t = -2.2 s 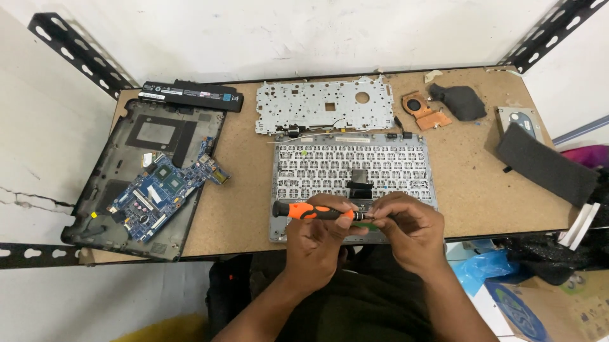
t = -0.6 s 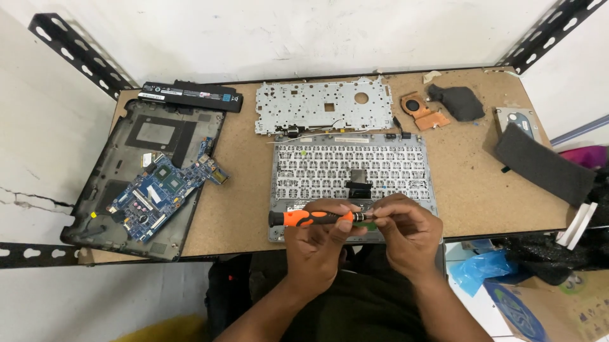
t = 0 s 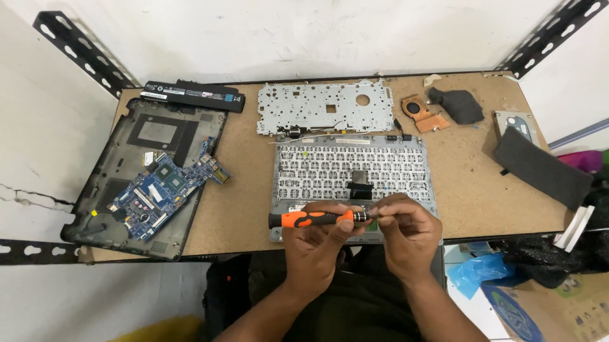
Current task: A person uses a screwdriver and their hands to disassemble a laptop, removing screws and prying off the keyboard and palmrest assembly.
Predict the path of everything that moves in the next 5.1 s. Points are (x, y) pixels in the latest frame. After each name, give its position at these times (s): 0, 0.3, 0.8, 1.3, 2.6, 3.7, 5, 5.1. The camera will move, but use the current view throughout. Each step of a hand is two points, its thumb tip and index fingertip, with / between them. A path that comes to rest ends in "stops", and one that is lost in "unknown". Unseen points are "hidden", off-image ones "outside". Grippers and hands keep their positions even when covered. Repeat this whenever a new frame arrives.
orange and black screwdriver: (319, 219) (315, 216) (306, 212) (316, 196) (324, 204) (328, 211) (320, 213) (323, 211)
left hand: (348, 224)/(347, 211) (343, 221)/(344, 208) (333, 216)/(337, 204) (327, 210)/(333, 209) (328, 218)/(336, 214) (332, 222)/(329, 219) (325, 219)/(329, 218) (330, 217)/(331, 216)
right hand: (382, 216)/(380, 214) (380, 218)/(378, 213) (375, 217)/(377, 211) (372, 201)/(372, 192) (330, 211)/(322, 192) (325, 211)/(331, 212) (315, 217)/(322, 217) (317, 215)/(324, 214)

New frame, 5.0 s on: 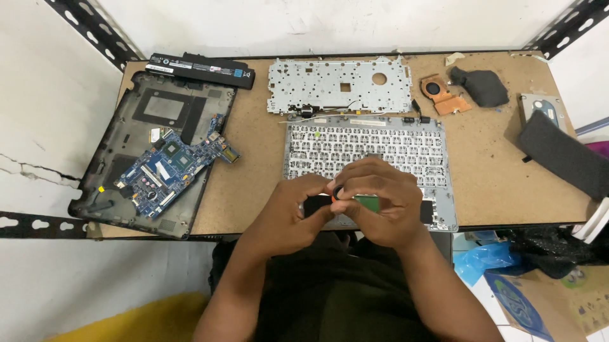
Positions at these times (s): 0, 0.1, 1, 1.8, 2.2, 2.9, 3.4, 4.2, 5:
orange and black screwdriver: (336, 197) (339, 195) (341, 195) (341, 197) (338, 197) (341, 192) (337, 193) (338, 193) (226, 133)
left hand: (340, 202)/(344, 202) (345, 201)/(347, 200) (353, 209)/(343, 197) (354, 206)/(336, 200) (345, 208)/(342, 202) (349, 201)/(334, 197) (345, 204)/(335, 201) (338, 202)/(347, 198) (231, 138)/(233, 128)
right hand: (331, 200)/(339, 200) (333, 199)/(341, 197) (339, 197)/(345, 195) (338, 200)/(346, 197) (333, 205)/(341, 200) (338, 194)/(344, 191) (336, 199)/(342, 194) (341, 198)/(344, 194) (407, 188)/(414, 168)

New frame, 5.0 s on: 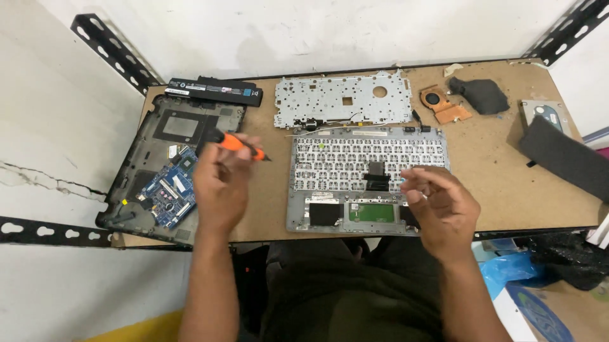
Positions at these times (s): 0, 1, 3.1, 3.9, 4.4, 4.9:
orange and black screwdriver: (238, 145) (192, 97) (367, 187) (385, 194) (403, 194) (406, 190)
left hand: (242, 149)/(245, 141) (194, 98)/(186, 110) (373, 192)/(375, 180) (392, 199)/(393, 186) (410, 207)/(413, 202) (411, 203)/(415, 194)
right hand: (411, 192)/(416, 173) (339, 251)/(334, 244) unknown

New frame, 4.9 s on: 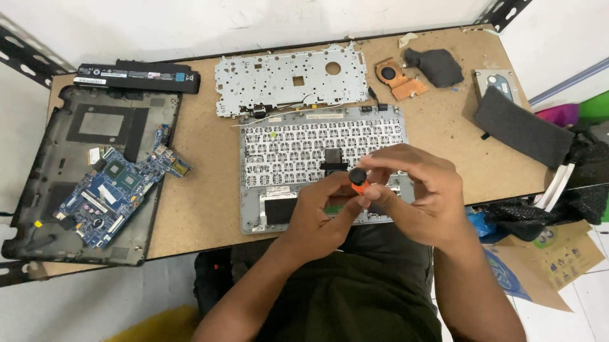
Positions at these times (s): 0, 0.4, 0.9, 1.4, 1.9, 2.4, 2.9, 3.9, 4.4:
orange and black screwdriver: (360, 184) (317, 170) (310, 172) (314, 173) (324, 179) (325, 181) (327, 181) (361, 189) (364, 188)
left hand: (365, 199)/(371, 187) (318, 175)/(319, 157) (303, 177)/(309, 159) (305, 176)/(312, 160) (313, 177)/(322, 165) (315, 181)/(323, 169) (317, 181)/(322, 169) (370, 199)/(370, 178) (371, 198)/(375, 183)
right hand: (369, 186)/(366, 163) (363, 206)/(373, 179) (359, 197)/(366, 195) (365, 204)/(370, 201) (370, 214)/(379, 210) (374, 214)/(382, 210) (372, 205)/(380, 199) (388, 188)/(389, 173) (383, 187)/(381, 173)

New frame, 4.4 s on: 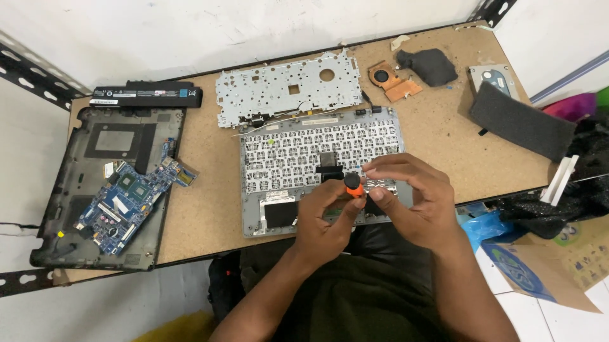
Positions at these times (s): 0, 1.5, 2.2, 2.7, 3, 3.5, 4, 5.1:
orange and black screwdriver: (355, 188) (368, 200) (361, 203) (365, 200) (362, 195) (363, 194) (364, 191) (369, 199)
left hand: (362, 197)/(366, 182) (381, 206)/(366, 202) (369, 205)/(362, 207) (374, 207)/(364, 205) (373, 204)/(366, 201) (372, 203)/(367, 198) (371, 202)/(369, 196) (374, 209)/(370, 199)
right hand: (370, 185)/(368, 173) (368, 201)/(370, 194) (356, 206)/(358, 197) (363, 201)/(365, 193) (361, 198)/(363, 190) (362, 197)/(362, 190) (363, 192)/(364, 184) (371, 200)/(373, 193)

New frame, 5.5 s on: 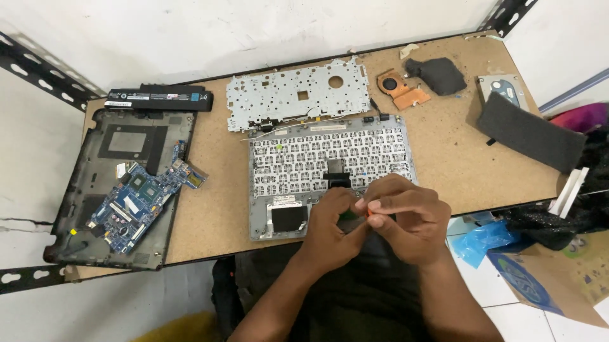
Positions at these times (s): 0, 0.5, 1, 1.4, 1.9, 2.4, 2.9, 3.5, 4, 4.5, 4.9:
orange and black screwdriver: (369, 213) (368, 215) (371, 214) (371, 215) (376, 207) (374, 207) (372, 212) (375, 211) (377, 207) (372, 213) (379, 205)
left hand: (376, 215)/(366, 216) (377, 218)/(363, 216) (381, 220)/(368, 215) (379, 217)/(369, 216) (378, 220)/(374, 208) (373, 217)/(375, 211) (377, 219)/(372, 210) (382, 223)/(373, 211) (371, 216)/(378, 209) (377, 222)/(369, 213) (374, 217)/(371, 210)
right hand: (366, 215)/(368, 208) (365, 220)/(366, 214) (373, 216)/(374, 210) (369, 215)/(372, 210) (378, 203)/(386, 198) (374, 206)/(383, 200) (376, 213)/(385, 205) (380, 215)/(386, 208) (384, 207)/(388, 200) (374, 220)/(380, 213) (386, 206)/(391, 199)

